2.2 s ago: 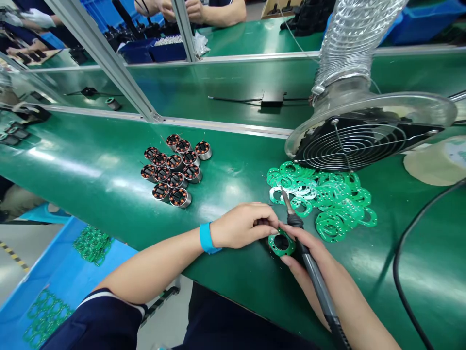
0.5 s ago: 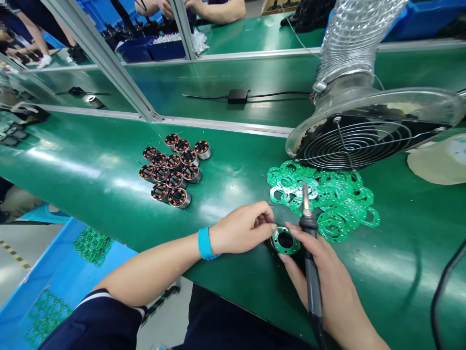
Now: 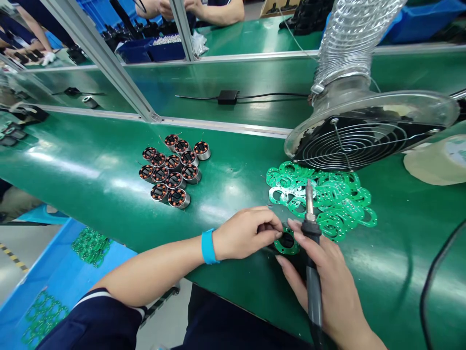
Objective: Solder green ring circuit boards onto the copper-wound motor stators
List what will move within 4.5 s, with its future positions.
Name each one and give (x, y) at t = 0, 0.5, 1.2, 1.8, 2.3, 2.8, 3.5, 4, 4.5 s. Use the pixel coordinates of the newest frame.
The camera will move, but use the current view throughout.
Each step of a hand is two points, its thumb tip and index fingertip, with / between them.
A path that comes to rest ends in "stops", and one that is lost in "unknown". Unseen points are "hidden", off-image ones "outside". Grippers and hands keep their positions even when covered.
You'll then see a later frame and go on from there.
soldering iron: (313, 264) (333, 274) (347, 276) (319, 262) (312, 274) (350, 290) (316, 261) (335, 289) (339, 269)
left hand: (277, 233)/(278, 238) (275, 231)/(273, 232) (268, 230)/(269, 230) (269, 244)/(268, 241) (276, 235)/(279, 239) (265, 230)/(267, 233) stops
right hand: (282, 250)/(286, 231) (309, 264)/(311, 239) (317, 270)/(319, 243) (289, 247)/(296, 219) (287, 254)/(285, 235) (350, 295)/(326, 263) (281, 246)/(293, 222) (340, 302)/(317, 280) (307, 257)/(308, 234)

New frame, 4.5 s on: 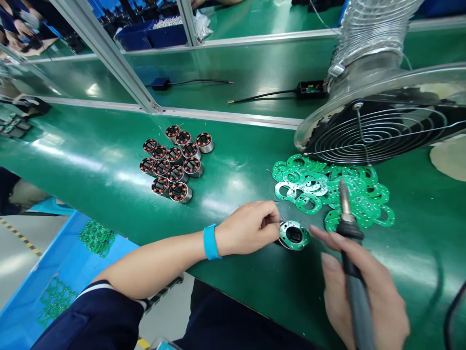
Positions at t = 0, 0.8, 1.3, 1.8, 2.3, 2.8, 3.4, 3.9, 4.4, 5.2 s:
soldering iron: (354, 272) (367, 281) (372, 286) (318, 258) (368, 287) (384, 286) (403, 308) outside (454, 302) (446, 307)
stator with green ring board: (293, 235) (291, 234) (291, 234) (289, 236) (295, 249) (315, 244) (364, 304) (390, 310) (395, 277) (356, 279)
left hand: (273, 227)/(273, 228) (278, 222)/(274, 224) (276, 222)/(274, 224) (278, 220)/(274, 221) (288, 247)/(304, 253) (286, 244)/(314, 226) (345, 286)/(331, 276) (352, 293)/(337, 265) (340, 275)/(350, 237) (345, 286)/(328, 242)
right hand: (317, 258)/(319, 233) (349, 284)/(341, 255) (362, 293)/(359, 263) (284, 242)/(292, 215) (317, 254)/(328, 238) (331, 252)/(342, 235) (339, 299)/(359, 260) (396, 295)/(407, 290) (390, 276)/(378, 244) (374, 277)/(385, 261)

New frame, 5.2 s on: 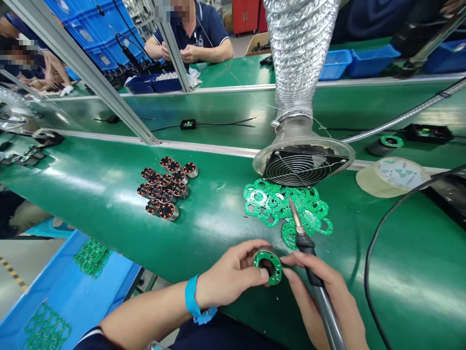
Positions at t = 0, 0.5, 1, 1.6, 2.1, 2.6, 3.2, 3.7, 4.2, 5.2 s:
soldering iron: (316, 280) (305, 264) (295, 275) (412, 229) (385, 244) (358, 258) (286, 261) (330, 302) (328, 301) (320, 308)
stator with green ring board: (267, 265) (256, 258) (260, 284) (229, 153) (234, 134) (217, 141) stops
copper-wound motor stator: (190, 169) (190, 169) (190, 169) (190, 169) (190, 169) (203, 189) (241, 236) (248, 247) (250, 247) (253, 250)
left hand: (273, 276)/(274, 248) (260, 275)/(266, 241) (262, 288)/(274, 283) (233, 159)/(232, 154) (237, 129)/(230, 128) (207, 195)/(206, 193) (241, 246)/(247, 226) (252, 257)/(256, 238) stops
right hand: (289, 268)/(288, 254) (283, 261)/(283, 240) (279, 283)/(276, 249) (378, 216)/(380, 204) unknown

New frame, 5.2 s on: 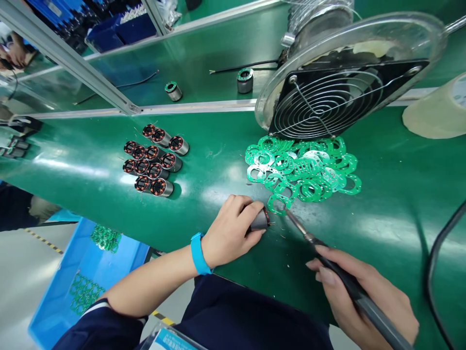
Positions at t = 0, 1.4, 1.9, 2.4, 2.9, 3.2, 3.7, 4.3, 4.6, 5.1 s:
soldering iron: (346, 280) (292, 242) (295, 237) (331, 250) (321, 260) (310, 273) (285, 243) (291, 236) (297, 241) (302, 248)
copper-wound motor stator: (258, 219) (264, 219) (262, 219) (265, 219) (265, 219) (265, 219) (264, 219) (270, 211) stops
green ring circuit board: (279, 203) (270, 221) (266, 218) (268, 218) (268, 219) (268, 220) (268, 219) (273, 210) stops
left hand: (259, 223)/(265, 208) (249, 222)/(256, 213) (262, 208)/(257, 211) (253, 209)/(251, 213) (253, 213)/(249, 216) (251, 213)/(249, 217) (244, 213)/(251, 212) (265, 204)/(262, 203) (264, 203)/(260, 206) (256, 205)/(253, 206)
right hand: (318, 261)/(309, 249) (266, 224)/(266, 206) (268, 221)/(262, 198) (308, 246)/(303, 226) (315, 257)/(296, 242) (302, 271)/(288, 258) (266, 224)/(254, 204) (264, 223)/(259, 200) (273, 221)/(262, 204) unknown

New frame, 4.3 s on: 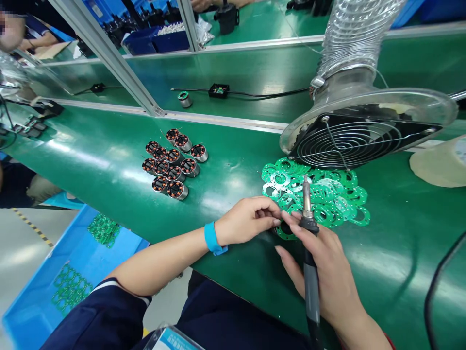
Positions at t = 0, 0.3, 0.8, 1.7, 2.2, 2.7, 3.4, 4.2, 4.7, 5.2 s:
soldering iron: (310, 258) (315, 264) (320, 271) (331, 285) (306, 253) (309, 259) (338, 290) (314, 249) (347, 266) (343, 261)
left hand: (281, 222)/(279, 221) (280, 222)/(277, 224) (272, 222)/(270, 223) (269, 223)/(269, 228) (268, 220)/(271, 229) (281, 226)/(277, 227) (268, 225)/(269, 228) (269, 219)/(274, 223) (293, 242)/(296, 227) (287, 240)/(287, 205)
right hand: (280, 241)/(282, 219) (290, 241)/(283, 223) unknown

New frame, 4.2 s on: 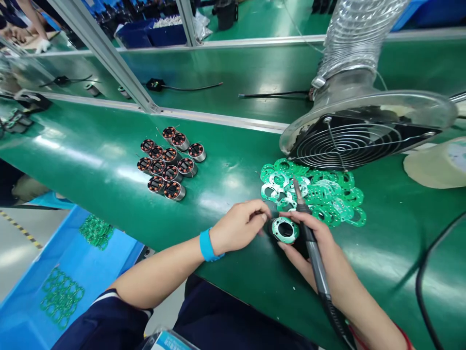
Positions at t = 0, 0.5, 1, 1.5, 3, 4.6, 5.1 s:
soldering iron: (313, 251) (347, 269) (342, 263) (345, 269) (322, 280) hidden hidden
copper-wound motor stator: (284, 229) (287, 240) (289, 228) (286, 255) (279, 246) (283, 91) (247, 78)
green ring circuit board: (285, 229) (288, 240) (294, 238) (288, 257) (286, 255) (283, 91) (247, 73)
left hand: (268, 220)/(272, 224) (292, 244)/(294, 228) (286, 242)/(286, 206) (285, 258)/(285, 237) (280, 257)/(280, 227) (276, 97)/(269, 99) (202, 143)/(196, 140)
right hand: (282, 237)/(288, 210) (308, 243)/(309, 230) (305, 238)/(309, 223) (306, 247)/(301, 236) (302, 256)/(297, 245) unknown

